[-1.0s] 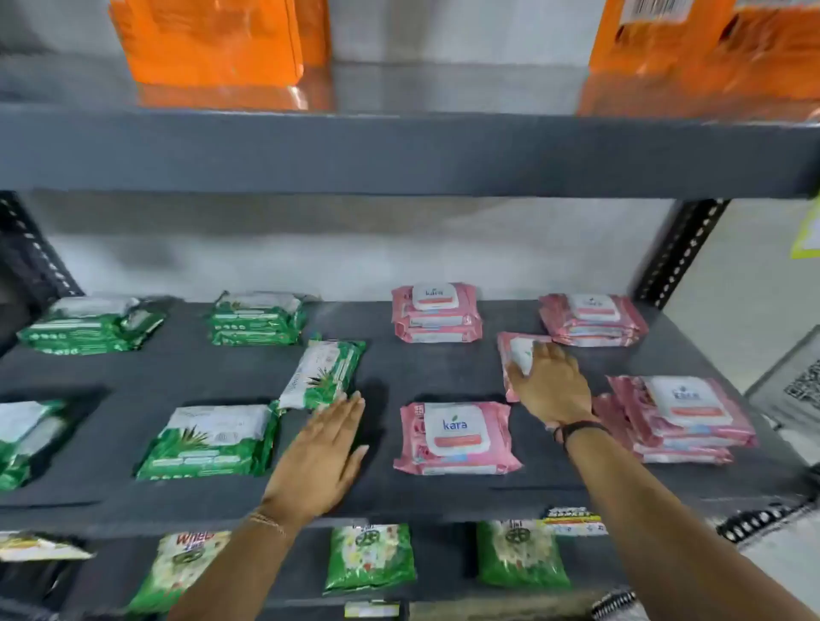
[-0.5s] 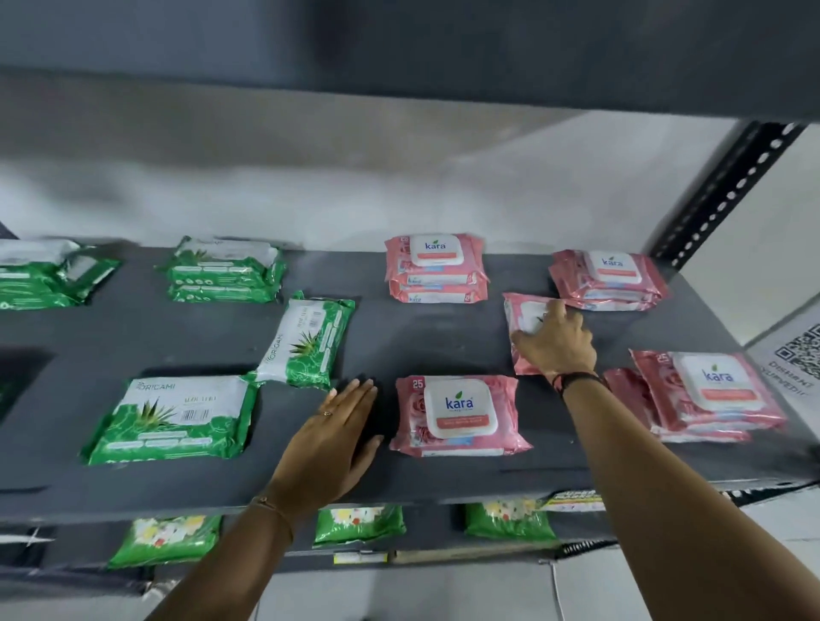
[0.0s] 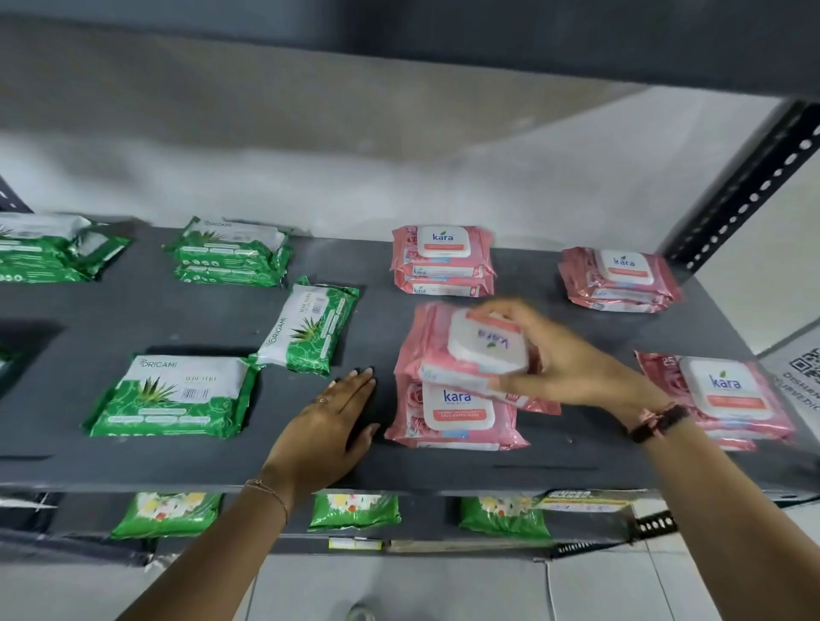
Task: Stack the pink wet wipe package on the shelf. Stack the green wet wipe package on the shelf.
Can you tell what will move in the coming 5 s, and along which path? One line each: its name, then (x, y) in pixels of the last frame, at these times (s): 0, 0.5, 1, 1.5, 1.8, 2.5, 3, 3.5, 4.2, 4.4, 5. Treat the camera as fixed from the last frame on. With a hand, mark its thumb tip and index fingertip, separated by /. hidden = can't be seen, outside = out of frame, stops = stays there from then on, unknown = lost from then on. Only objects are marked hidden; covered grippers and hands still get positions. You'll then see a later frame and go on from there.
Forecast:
pink Kara wet wipe package: (477, 355) (457, 391) (465, 401) (460, 402) (456, 395) stops
green Origami wet wipe package: (307, 327) (307, 327) (307, 327) (307, 327) (307, 327) (307, 327) (307, 327) (307, 327) (244, 311) (135, 355) (125, 388)
left hand: (373, 422)/(366, 383) (374, 423)/(367, 385) (384, 411)/(368, 383) (384, 413)/(367, 384) (379, 422)/(367, 385) (374, 424)/(367, 385) (385, 412)/(364, 384) (191, 391)/(189, 352) (111, 432)/(116, 382) (105, 426)/(110, 387) (108, 432)/(114, 387)
right hand: (485, 388)/(467, 317) (462, 414)/(428, 369) (460, 400)/(421, 357) (462, 413)/(429, 345) (457, 429)/(439, 350) (448, 429)/(441, 339) (442, 430)/(442, 341) (306, 317)/(341, 287) (228, 326)/(260, 271) (146, 396)/(138, 322) (126, 386)/(108, 353)

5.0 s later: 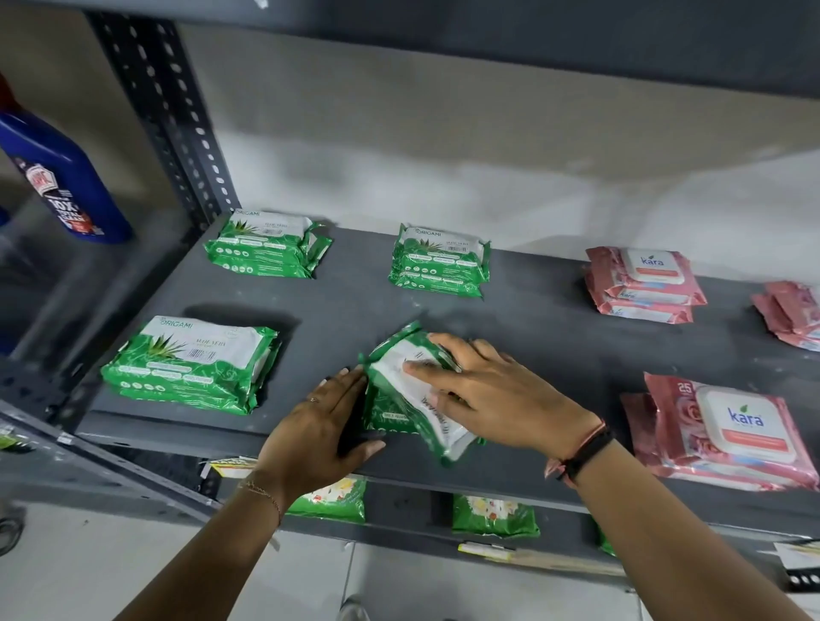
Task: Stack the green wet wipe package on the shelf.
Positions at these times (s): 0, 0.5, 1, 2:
left hand: (388, 428)/(357, 382) (388, 430)/(362, 379) (388, 427)/(363, 379) (485, 344)/(450, 304)
right hand: (428, 390)/(401, 355) (461, 396)/(403, 351) (437, 420)/(421, 334) (712, 385)/(704, 355)

